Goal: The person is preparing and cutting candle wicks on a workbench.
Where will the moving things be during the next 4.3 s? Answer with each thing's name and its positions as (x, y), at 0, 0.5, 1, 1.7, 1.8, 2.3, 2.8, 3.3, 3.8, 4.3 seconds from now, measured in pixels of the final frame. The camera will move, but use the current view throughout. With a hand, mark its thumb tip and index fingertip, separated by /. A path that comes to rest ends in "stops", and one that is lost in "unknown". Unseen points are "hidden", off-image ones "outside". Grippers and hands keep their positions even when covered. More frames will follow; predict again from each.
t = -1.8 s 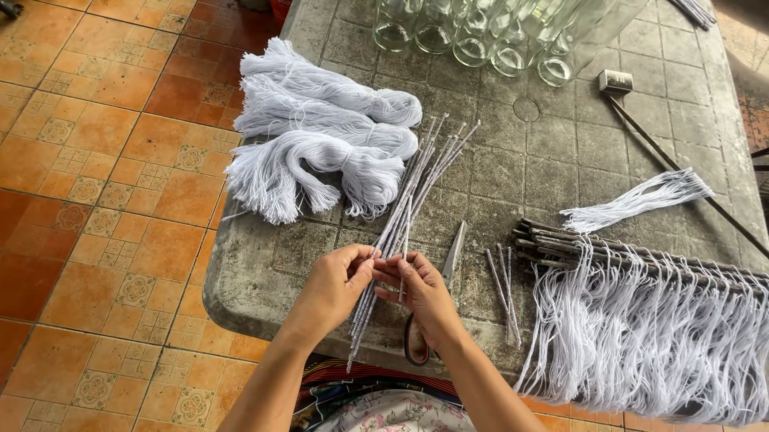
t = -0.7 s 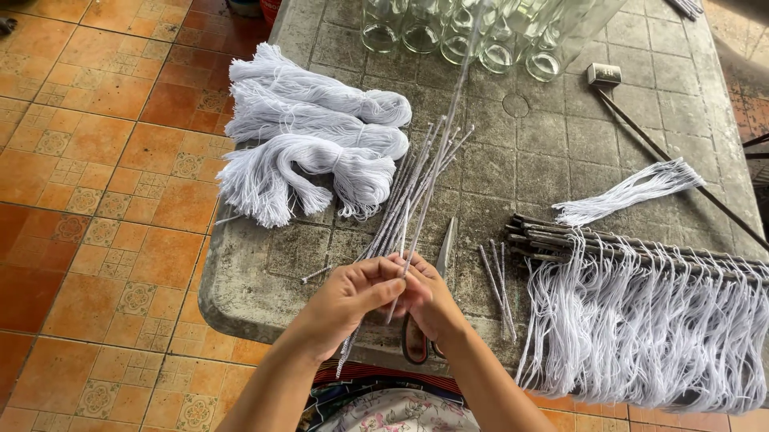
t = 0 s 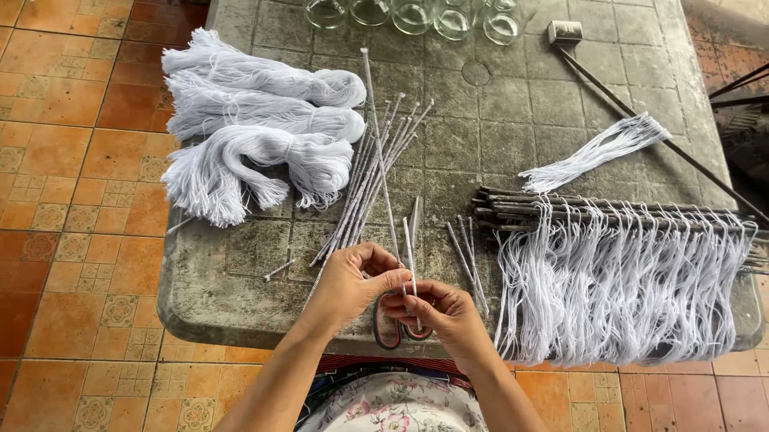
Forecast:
short white waxed wick: (412, 274) (415, 303) (425, 295) (410, 300) (410, 301) (425, 272) (435, 258) (427, 315) (425, 325) (426, 323)
long waxed wick with knotted tip: (384, 186) (383, 213) (380, 226) (381, 231) (382, 222) (422, 216) (433, 199) (398, 258) (388, 274) (392, 271)
left hand: (406, 279)/(399, 277) (390, 231)/(397, 214) (382, 221)/(390, 208) (392, 234)/(389, 223) (394, 241)/(394, 226) (425, 272)/(405, 208) (440, 327)/(428, 260) (383, 256)/(390, 250) (383, 272)/(388, 283) (389, 279)/(391, 280)
right hand: (408, 303)/(400, 293) (412, 329)/(402, 320) (423, 315)/(408, 312) (409, 326)/(397, 320) (408, 324)/(397, 318) (424, 293)/(406, 286) (430, 286)/(417, 275) (435, 346)/(418, 344) (436, 355)/(421, 353) (436, 354)/(420, 353)

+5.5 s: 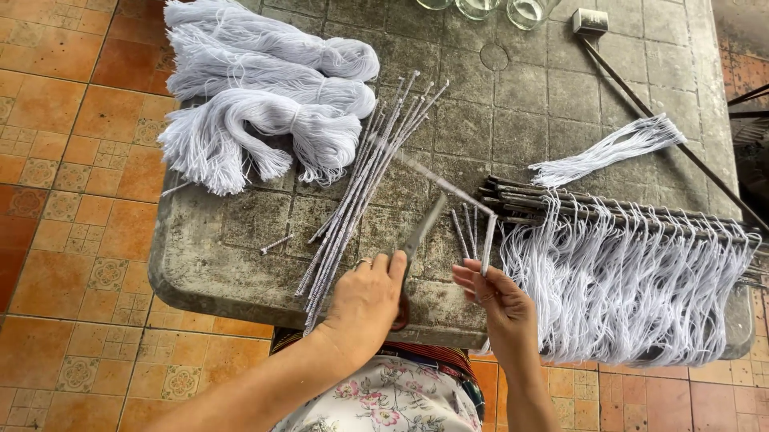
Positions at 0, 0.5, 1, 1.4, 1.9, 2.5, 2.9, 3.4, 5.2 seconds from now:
scissors with black and red handles: (406, 254) (362, 277) (376, 273) (376, 268) (389, 269) (401, 242) (394, 246) stops
short white waxed wick: (488, 246) (479, 236) (446, 258) (450, 246) (462, 228) (485, 245) (449, 254) (444, 244) hidden
long waxed wick with knotted tip: (463, 196) (435, 180) (390, 230) (395, 215) (363, 188) (363, 188) (363, 188) (363, 188) (367, 194)
short waxed wick piece: hidden hidden hidden hidden (458, 223) (494, 240) (477, 241) stops
small bunch of short waxed wicks: (467, 236) (467, 236) (467, 236) (467, 236) (467, 236) (467, 236) (467, 236) (475, 267) (472, 246)
left hand: (379, 288)/(386, 250) (374, 310)/(371, 294) (366, 314)/(372, 314) (363, 307)/(381, 306) (396, 295)/(400, 307) (390, 280)/(379, 237) (428, 290)/(433, 251) (446, 316)/(439, 252) unknown
right hand: (476, 283)/(468, 264) (480, 265)/(480, 240) (478, 278)/(466, 257) (497, 266)/(479, 246) (492, 258)/(486, 244) (490, 279)/(486, 274) (472, 279)/(474, 270) (492, 278)/(494, 291) (393, 216)/(396, 217)

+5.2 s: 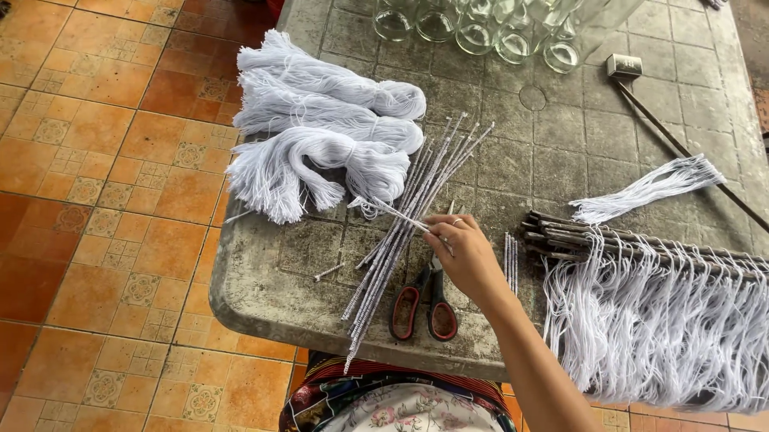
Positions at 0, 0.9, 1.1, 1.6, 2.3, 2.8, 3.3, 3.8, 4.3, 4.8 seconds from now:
scissors with black and red handles: (433, 276) (433, 276) (433, 276) (433, 276) (433, 276) (425, 271) (434, 267) (438, 233) (449, 223) (460, 250)
short white waxed wick: hidden (475, 281) (466, 284) (480, 272) (476, 276) (487, 283) (495, 283) (475, 298) (465, 305) (493, 274)
long waxed wick with knotted tip: (406, 218) (467, 279) (470, 282) (489, 270) (483, 275) (491, 282) (502, 282) (478, 298) (472, 303) (499, 272)
right hand: (426, 240)/(429, 240) (481, 303)/(460, 301) (470, 308)/(449, 298) (474, 300)/(460, 294) (469, 314)/(452, 307) (482, 309)/(466, 303) (492, 308)/(473, 302) (473, 330)/(452, 325) (466, 333)/(444, 331) (488, 297)/(469, 291)

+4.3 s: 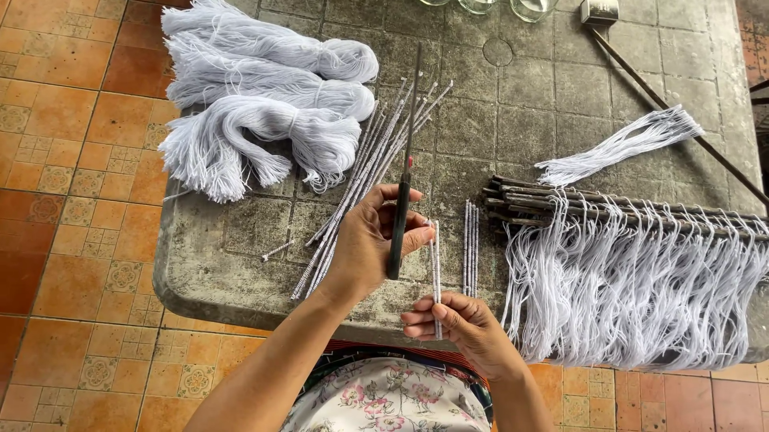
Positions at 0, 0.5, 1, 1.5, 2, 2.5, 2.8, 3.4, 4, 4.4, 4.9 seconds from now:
scissors with black and red handles: (404, 192) (417, 221) (413, 240) (406, 214) (414, 214) (414, 214) (414, 214) (414, 214) (414, 214) (414, 214) (399, 221)
short white waxed wick: (439, 278) (473, 242) (463, 244) (452, 269) (447, 275) (455, 261) (482, 238) (492, 232) (491, 227) (434, 222) (434, 222)
long waxed wick with knotted tip: (435, 278) (466, 244) (457, 246) (447, 268) (444, 275) (450, 260) (473, 239) (485, 233) (452, 211) (428, 266) (440, 263)
left hand: (430, 237)/(419, 199) (428, 262)/(417, 232) (429, 271)/(413, 251) (400, 231)/(410, 204) (422, 230)/(451, 212) (417, 223)/(437, 181) (406, 254)/(407, 249) (450, 290)/(451, 288) (417, 269)/(422, 272) (410, 272)/(415, 267) (392, 259)/(378, 232)
right hand: (439, 308)/(417, 306) (462, 269)/(443, 263) (449, 270)/(434, 264) (448, 300)/(428, 282) (444, 305)/(423, 290) (450, 287)/(430, 273) (470, 261)/(453, 246) (473, 251)/(461, 240) (472, 252)/(465, 235) (428, 274)/(423, 252) (443, 273)/(436, 268)

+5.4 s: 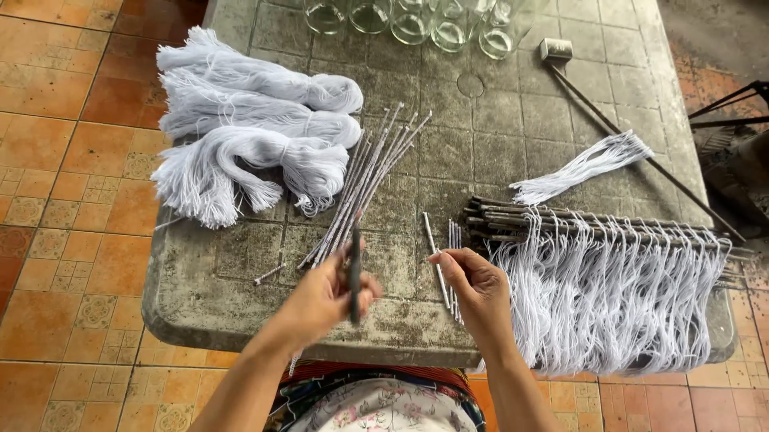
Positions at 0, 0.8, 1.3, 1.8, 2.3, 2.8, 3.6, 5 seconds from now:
scissors with black and red handles: (356, 266) (375, 287) (369, 306) (373, 310) (378, 314) (381, 299) (381, 301) (378, 264)
long waxed wick with knotted tip: (435, 256) (422, 258) (450, 276) (453, 271) (445, 272) (473, 285) (444, 272) (400, 335)
left hand: (375, 288)/(361, 252) (358, 319)/(361, 277) (370, 333)/(369, 340) (373, 352)/(380, 353) (381, 339)/(382, 330) (373, 320)/(375, 310) (388, 332)/(394, 322) (410, 312)/(417, 316)
right hand: (441, 261)/(432, 264) (424, 268)/(416, 263) (409, 262)/(407, 253) (417, 269)/(405, 262) (420, 268)/(415, 264) (424, 273)/(415, 263) (417, 268)/(412, 267) (382, 349)/(375, 333)

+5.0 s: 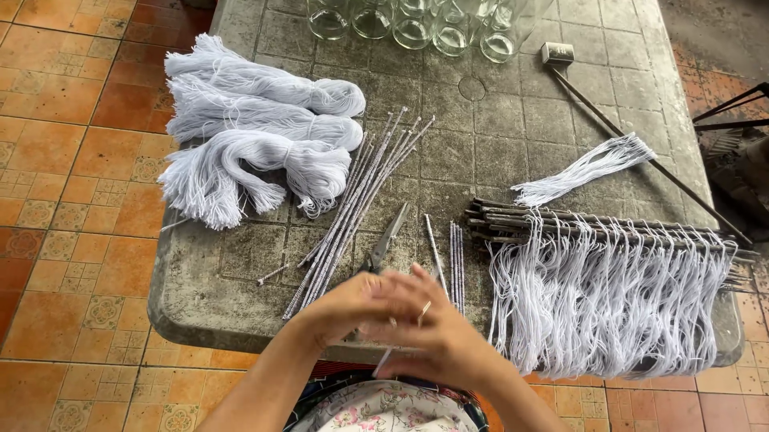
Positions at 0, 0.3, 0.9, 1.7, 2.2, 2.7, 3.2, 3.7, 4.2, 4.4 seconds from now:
scissors with black and red handles: (376, 259) (376, 259) (376, 259) (376, 259) (376, 259) (376, 259) (376, 259) (376, 259) (376, 259) (366, 272)
short white waxed wick: (435, 253) (429, 246) (418, 259) (442, 266) (441, 265) (439, 267) (443, 259) (435, 258) (425, 269) (425, 269)
long waxed wick with knotted tip: (399, 336) (404, 264) (412, 260) (436, 266) (435, 265) (434, 266) (441, 259) (431, 270) (450, 251) (444, 261)
left hand: (409, 312)/(416, 316) (409, 266)/(405, 259) (413, 262)/(410, 251) (440, 341)/(434, 262) (434, 333)/(434, 280) (432, 334)/(433, 281) (410, 286)/(408, 289) (421, 302)/(419, 299) (404, 316)/(400, 305) (359, 318)/(348, 272)
right hand: (382, 350)/(374, 334) (426, 265)/(442, 265) (419, 268)/(419, 258) (439, 285)/(431, 266) (433, 296)/(424, 280) (431, 299)/(422, 283) (433, 279)/(429, 269) (424, 287)/(420, 278) (443, 254)/(434, 247) (440, 260)/(425, 248)

